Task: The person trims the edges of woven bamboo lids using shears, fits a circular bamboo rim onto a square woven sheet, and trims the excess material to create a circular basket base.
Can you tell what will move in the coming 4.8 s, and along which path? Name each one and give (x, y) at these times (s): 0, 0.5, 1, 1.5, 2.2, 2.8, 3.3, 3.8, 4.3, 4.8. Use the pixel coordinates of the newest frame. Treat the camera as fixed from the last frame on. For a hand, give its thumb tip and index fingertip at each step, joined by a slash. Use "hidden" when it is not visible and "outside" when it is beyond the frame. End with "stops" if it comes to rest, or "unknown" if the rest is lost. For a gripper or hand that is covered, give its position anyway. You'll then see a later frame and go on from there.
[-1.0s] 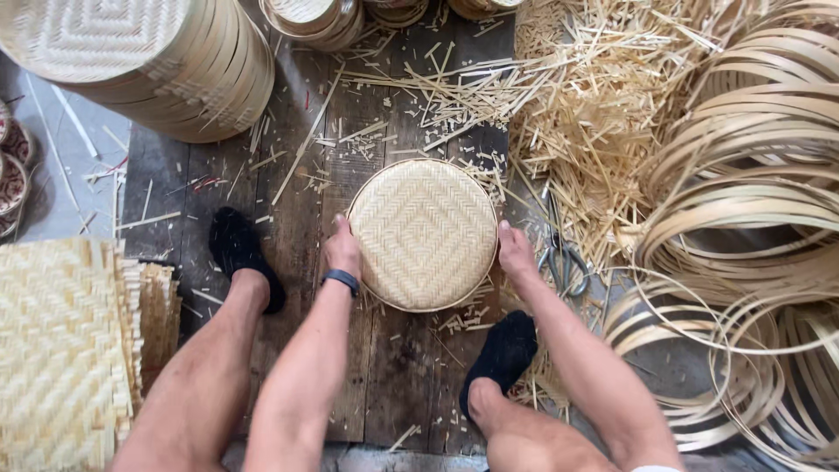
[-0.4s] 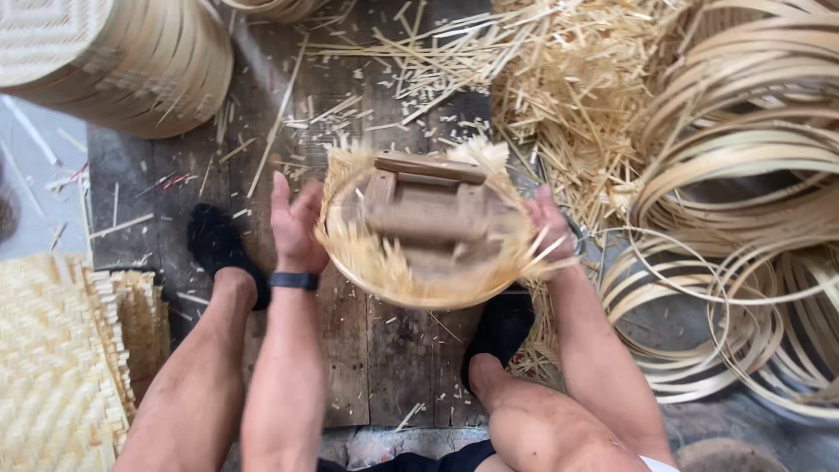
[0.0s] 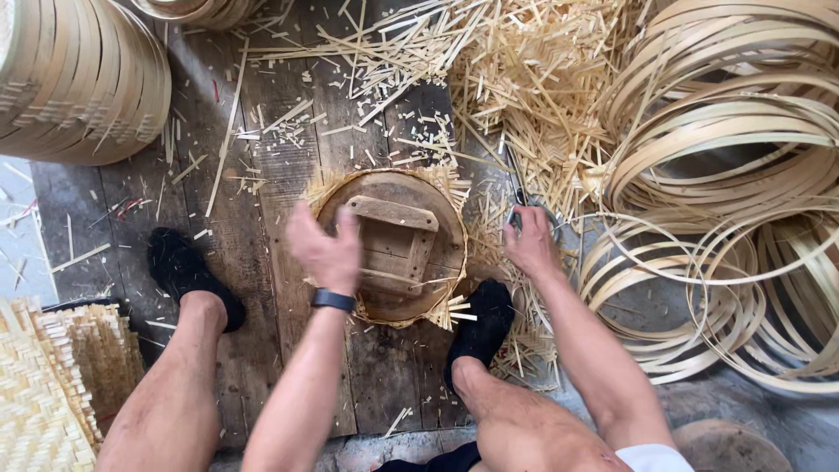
large metal shears: (520, 197) (520, 204) (496, 235) (490, 222) (495, 216) (494, 222) (473, 220) (473, 214) (478, 214) (478, 207)
left hand: (345, 211)/(298, 204) (441, 236)/(387, 194) (440, 237)/(397, 193) (440, 255)/(412, 199) (421, 282)/(432, 223) (450, 248)/(397, 223) (448, 266)/(407, 224) (442, 280)/(412, 228) (426, 302)/(417, 244) (406, 304)/(408, 254)
right hand: (507, 226)/(520, 210) (524, 255)/(541, 233) (491, 252)/(519, 240) (490, 225)/(515, 221) (507, 222)/(520, 222) (500, 233)/(525, 224) (481, 230)/(507, 221) (492, 212)/(499, 204) (497, 213)/(506, 213) (497, 211)/(499, 217)

